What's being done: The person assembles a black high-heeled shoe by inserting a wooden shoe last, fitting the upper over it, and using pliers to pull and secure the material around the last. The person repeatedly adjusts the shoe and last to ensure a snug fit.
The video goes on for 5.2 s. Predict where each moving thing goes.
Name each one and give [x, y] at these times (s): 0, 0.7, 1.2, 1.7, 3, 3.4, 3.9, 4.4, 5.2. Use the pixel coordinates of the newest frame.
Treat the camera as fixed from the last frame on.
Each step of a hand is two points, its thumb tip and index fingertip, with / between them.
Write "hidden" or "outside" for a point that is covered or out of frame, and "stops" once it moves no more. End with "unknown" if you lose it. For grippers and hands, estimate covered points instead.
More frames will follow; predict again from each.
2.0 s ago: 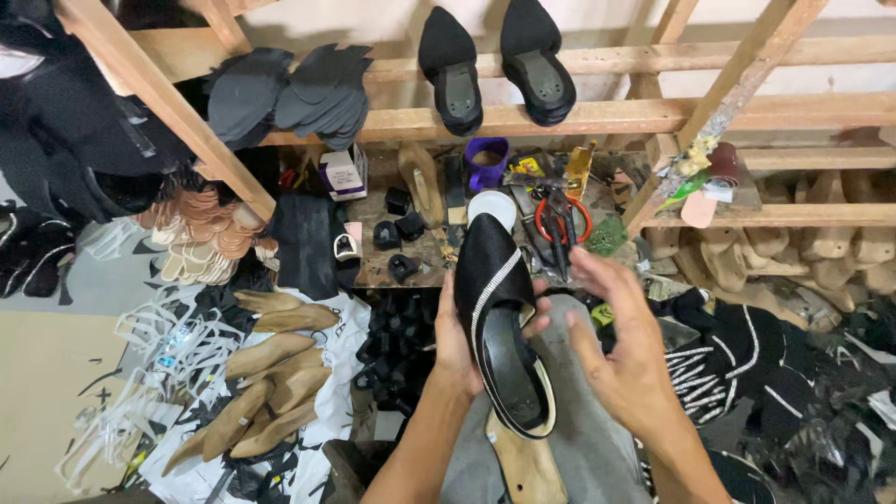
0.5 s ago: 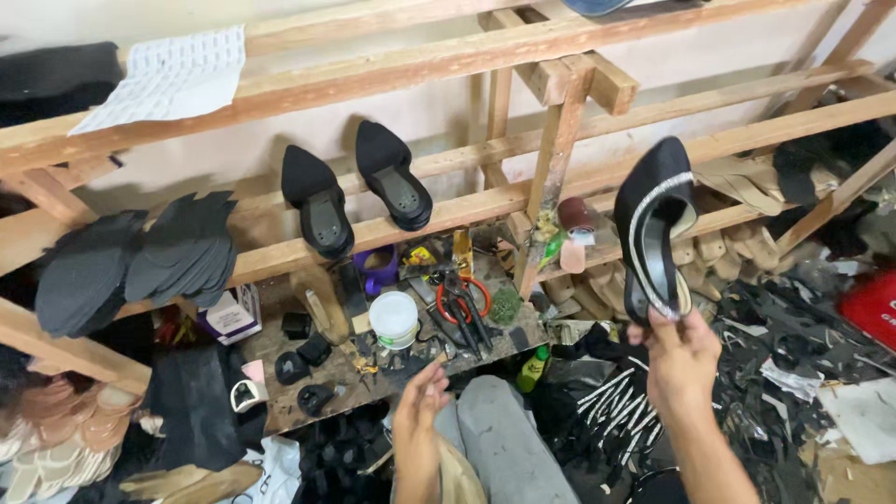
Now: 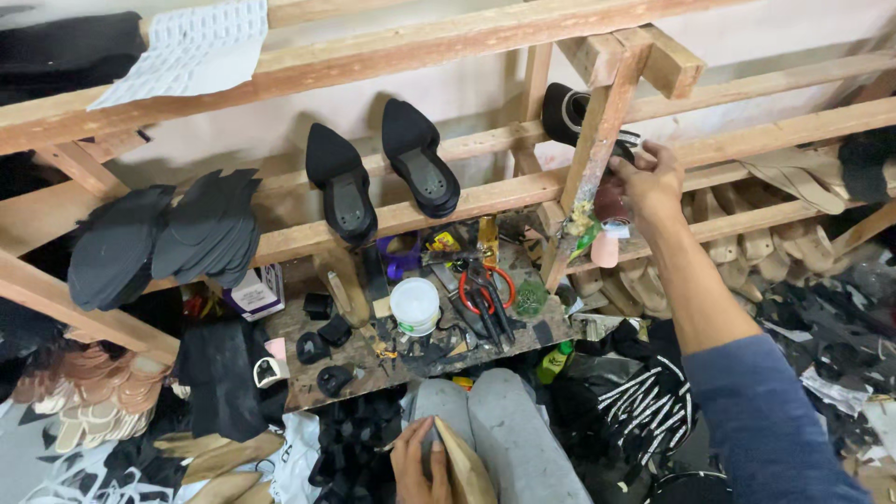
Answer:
wooden shoe last: [465, 469] [488, 469] [495, 430] [521, 422] [376, 452] [367, 424] [439, 441] [493, 449] [491, 411]
black pointed shoe sole: [419, 154] [419, 154] [415, 145] [400, 123] hidden hidden [403, 387] [458, 400] [447, 361]
left hand: [439, 433]/[428, 404] [486, 409]/[459, 378] [443, 118]/[402, 123] [417, 89]/[405, 74] [394, 361]/[439, 344] [360, 350]/[409, 326] [448, 418]/[461, 364] [516, 442]/[469, 372] [499, 379]/[461, 340]
right hand: [608, 144]/[626, 127] [484, 477]/[491, 414] [504, 456]/[511, 392] [539, 454]/[546, 396] [526, 420]/[489, 381] [473, 466]/[471, 408] [503, 496]/[528, 424] [538, 499]/[540, 428] [530, 474]/[526, 429]

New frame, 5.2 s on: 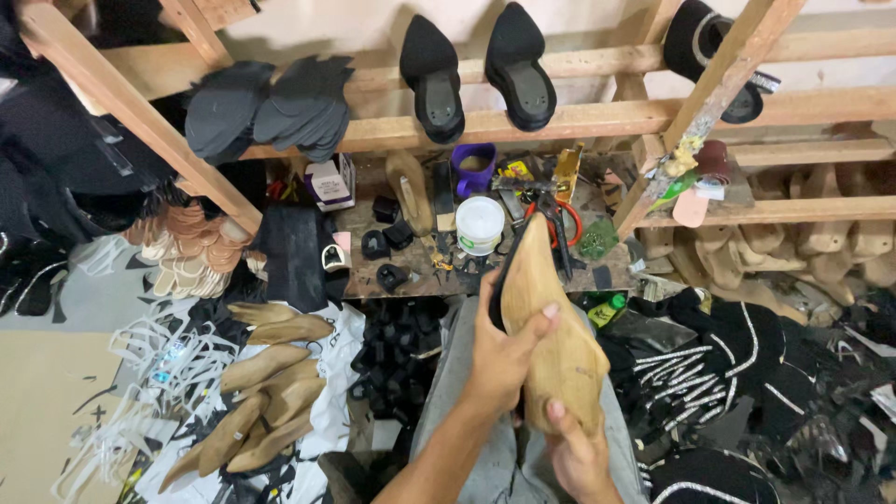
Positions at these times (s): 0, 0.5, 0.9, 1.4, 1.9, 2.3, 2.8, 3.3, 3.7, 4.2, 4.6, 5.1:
black pointed shoe with rhinestone stripe: [710, 56] [710, 56] [710, 56] [731, 53] [882, 185] [871, 177] [845, 170] [764, 182] [676, 212] [564, 269] [488, 273] [495, 274]
wooden shoe last: [552, 329] [558, 318] [512, 332] [485, 358] [490, 359] [494, 358] [495, 355] [526, 369] [547, 394] [507, 440] stops
black pointed shoe sole: [503, 287] [501, 284] [458, 302] hidden hidden hidden hidden [472, 329] [496, 357] [490, 363] [492, 439] [492, 439]
left hand: [555, 310]/[521, 269] [551, 294]/[513, 261] [494, 303]/[503, 287] [475, 352]/[485, 336] [461, 344]/[474, 320] [463, 335]/[476, 314] [468, 332]/[476, 309] [509, 351]/[491, 315] [523, 364]/[481, 322] [494, 338]/[481, 306] [435, 283]/[511, 276] [433, 290]/[502, 285]
right hand: [557, 405]/[559, 368] [567, 393]/[568, 360] [653, 344]/[618, 301] [739, 113]/[763, 76] [792, 299]/[866, 322] [774, 304]/[863, 367] [740, 312]/[854, 368] [700, 323]/[806, 375] [644, 348]/[736, 376] [583, 392]/[661, 405] [538, 395]/[557, 365] [516, 382]/[512, 368]

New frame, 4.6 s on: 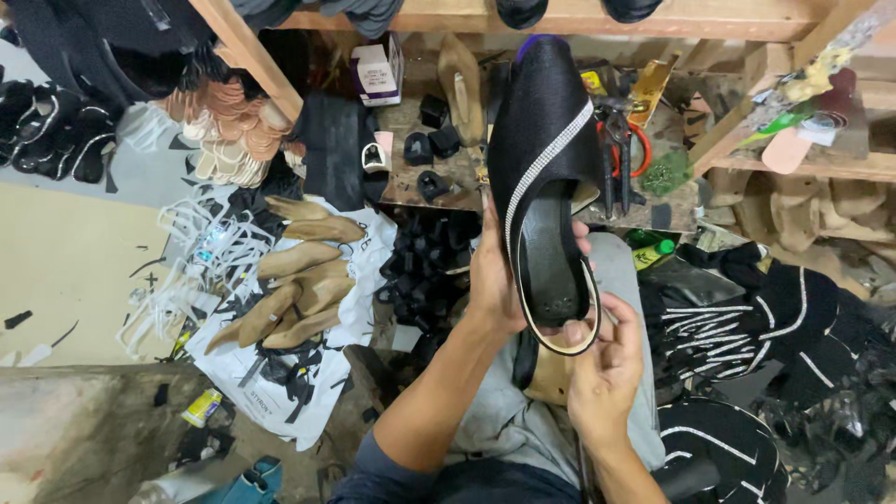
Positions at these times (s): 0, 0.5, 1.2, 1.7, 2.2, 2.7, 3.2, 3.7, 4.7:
black pointed shoe with rhinestone stripe: [543, 193] [551, 193] [534, 203] [537, 217] [531, 208] [537, 206] [536, 209] [612, 220] [744, 210]
black pointed shoe sole: [630, 6] [630, 6] [630, 6] [630, 6] [630, 6] [630, 6] [630, 6] [630, 6] outside
left hand: [481, 197]/[566, 200] [479, 204]/[555, 209] [477, 201]/[548, 207] [483, 213]/[549, 217] [481, 207]/[555, 223] [478, 210]/[554, 207] [473, 205]/[534, 187] [556, 216]/[573, 181] outside
right hand: [571, 327]/[597, 301] [551, 312]/[547, 297] [554, 318]/[549, 305] [554, 321]/[548, 307] [549, 324]/[546, 310] [548, 321]/[547, 298] [561, 330]/[624, 278] [569, 311]/[582, 284] [718, 316]/[679, 252]

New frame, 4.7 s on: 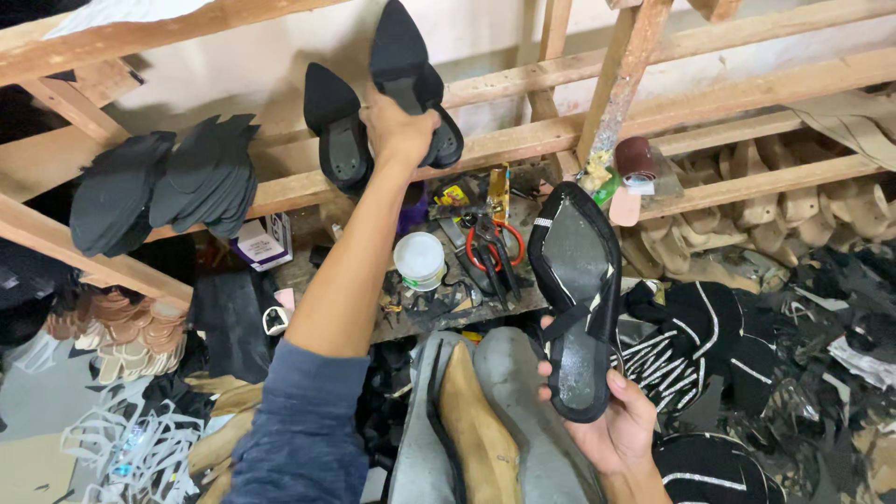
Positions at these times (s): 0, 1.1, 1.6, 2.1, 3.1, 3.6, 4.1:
black pointed shoe with rhinestone stripe: [577, 297] [551, 300] [548, 304] [538, 278] [579, 313] [632, 311] [630, 306]
black pointed shoe sole: [410, 81] [458, 313] [463, 329] [467, 308] [499, 339] [534, 391] [538, 390]
left hand: [437, 114]/[371, 73] [507, 364]/[461, 297] [512, 368]/[465, 296] [512, 333]/[467, 273] [541, 391]/[503, 318] [591, 429]/[559, 376] [582, 423]/[554, 365]
right hand: [615, 378]/[568, 324] [558, 399]/[558, 352] [556, 405]/[557, 362] [544, 375]/[541, 342] [560, 405]/[557, 376] [596, 429]/[556, 351] [591, 421]/[559, 349]

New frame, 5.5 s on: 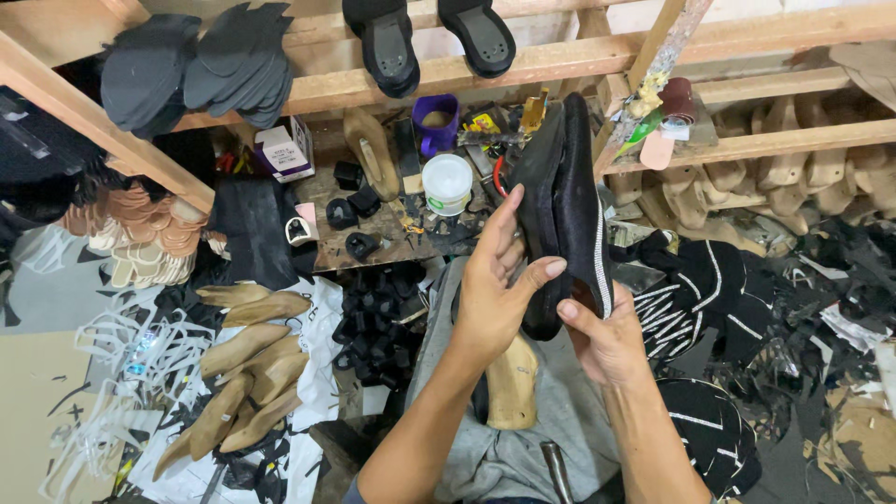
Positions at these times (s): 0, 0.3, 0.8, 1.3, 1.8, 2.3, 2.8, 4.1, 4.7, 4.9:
black pointed shoe with rhinestone stripe: [585, 210] [590, 214] [626, 233] [601, 232] [623, 220] [651, 209] [743, 196] [640, 227] [602, 224] [594, 222]
black pointed shoe sole: [543, 210] [547, 210] [578, 250] [485, 266] [457, 276] [475, 251] [542, 106] [554, 16] stops
left hand: [561, 264]/[519, 188] [560, 278]/[523, 203] [613, 318]/[559, 239] [438, 240]/[514, 238] [439, 259]/[458, 253] [469, 264]/[456, 233] [525, 136]/[507, 92] [615, 232]/[594, 146] [582, 215]/[559, 144] [556, 199]/[541, 150]
right hand: [561, 308]/[565, 272] [559, 323]/[567, 283] [576, 357]/[571, 286] [634, 320]/[577, 262] [647, 305]/[598, 246] [674, 305]/[621, 238] [756, 276]/[716, 216] [675, 324]/[607, 259] [643, 313]/[580, 256] [628, 308]/[578, 253]

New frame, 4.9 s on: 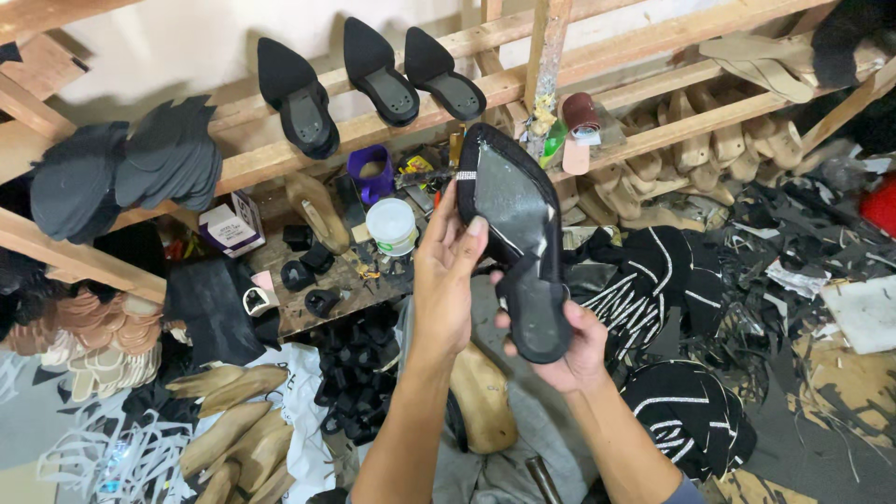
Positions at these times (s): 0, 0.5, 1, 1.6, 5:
black pointed shoe with rhinestone stripe: [515, 238] [460, 243] [504, 236] [497, 254] outside
black pointed shoe sole: [455, 420] [455, 420] [455, 420] [455, 420] [433, 378]
left hand: [473, 226]/[455, 185] [398, 222]/[473, 212] [420, 213]/[523, 206] [433, 238]/[534, 261] [452, 382]/[424, 351]
right hand: [562, 309]/[512, 268] [500, 352]/[509, 326] [528, 326]/[511, 321] [530, 335]/[517, 331] [678, 84]/[682, 44]

